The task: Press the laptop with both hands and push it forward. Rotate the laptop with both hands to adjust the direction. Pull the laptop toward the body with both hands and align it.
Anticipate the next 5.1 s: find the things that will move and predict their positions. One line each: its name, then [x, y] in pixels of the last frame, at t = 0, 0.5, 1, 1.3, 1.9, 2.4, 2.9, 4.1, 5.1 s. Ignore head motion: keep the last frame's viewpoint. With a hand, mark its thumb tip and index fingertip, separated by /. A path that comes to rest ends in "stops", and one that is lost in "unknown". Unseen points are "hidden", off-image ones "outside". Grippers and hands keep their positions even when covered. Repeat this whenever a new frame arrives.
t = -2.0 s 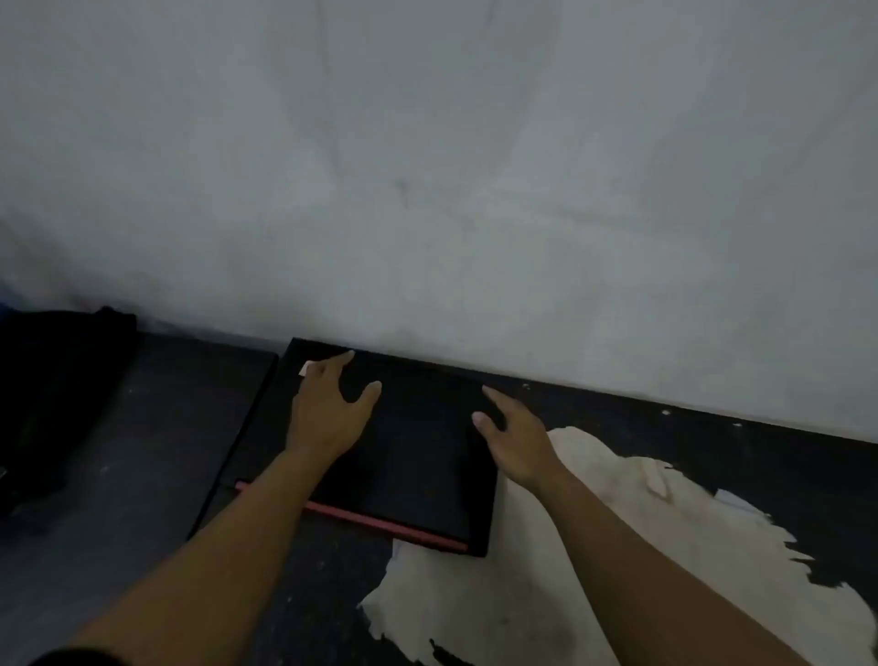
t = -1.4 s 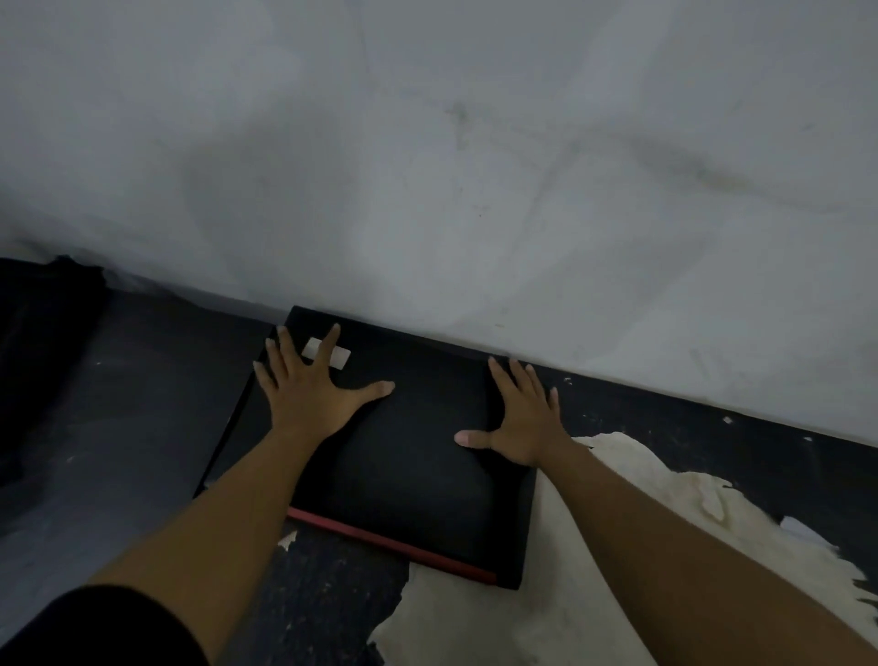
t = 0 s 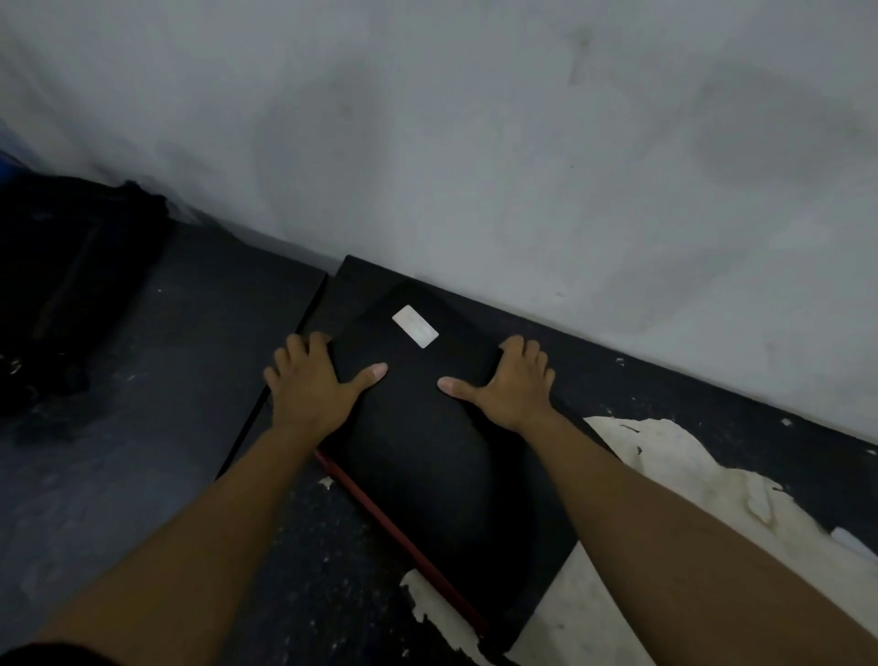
black laptop with red trim: [453, 453] [480, 480] [478, 485] [477, 486] [516, 501] [564, 539] [591, 542] [655, 566] [675, 639]
left hand: [384, 363]/[327, 345] [435, 378]/[385, 341] [429, 378]/[378, 342] [423, 372]/[375, 345] [466, 378]/[430, 353] [545, 430]/[483, 358] [575, 430]/[533, 356] [597, 523]/[532, 521] [616, 542]/[533, 474]
right hand: [437, 380]/[497, 351] [478, 411]/[544, 393] [398, 335]/[414, 325] [393, 336]/[420, 331] [474, 339]/[496, 344] [558, 380]/[581, 381] [575, 394]/[586, 367] [688, 400]/[709, 422] [808, 554]/[802, 565]

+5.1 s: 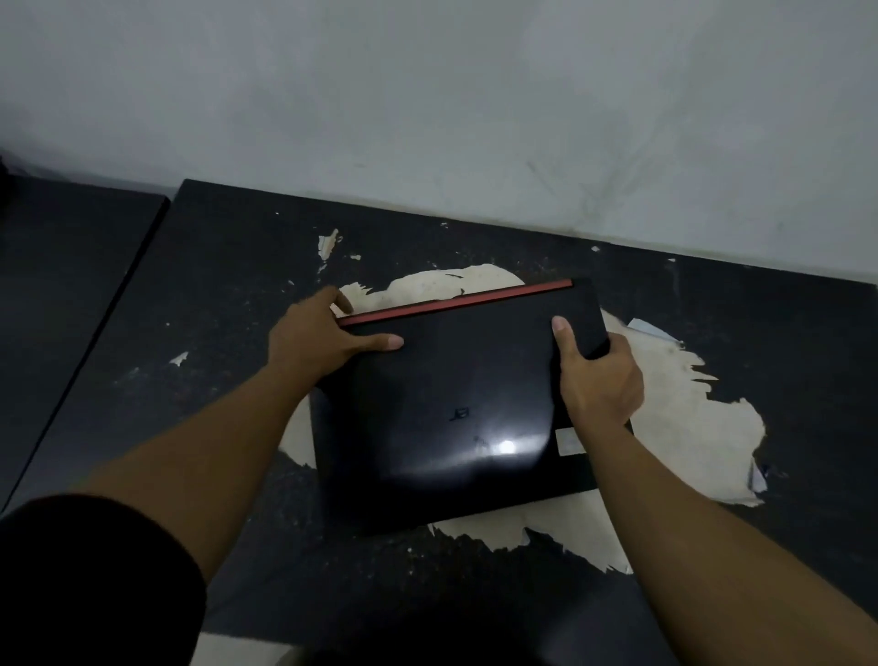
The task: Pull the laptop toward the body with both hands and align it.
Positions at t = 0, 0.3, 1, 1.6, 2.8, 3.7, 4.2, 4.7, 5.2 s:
black laptop with red trim: [464, 405] [462, 411] [432, 384] [420, 400] [414, 528] [413, 521] [410, 538] [387, 632] [391, 627]
left hand: [400, 337]/[349, 314] [390, 398]/[323, 347] [356, 360]/[318, 312] [347, 384]/[315, 326] [328, 530]/[292, 451] [334, 531]/[299, 463] [329, 575]/[303, 483] outside/[275, 586] outside/[275, 577]
right hand: [565, 318]/[587, 342] [566, 325]/[600, 327] [532, 342]/[558, 309] [523, 382]/[556, 348] [526, 533]/[568, 481] [525, 522]/[562, 472] [521, 541]/[564, 494] outside/[515, 643] outside/[518, 645]

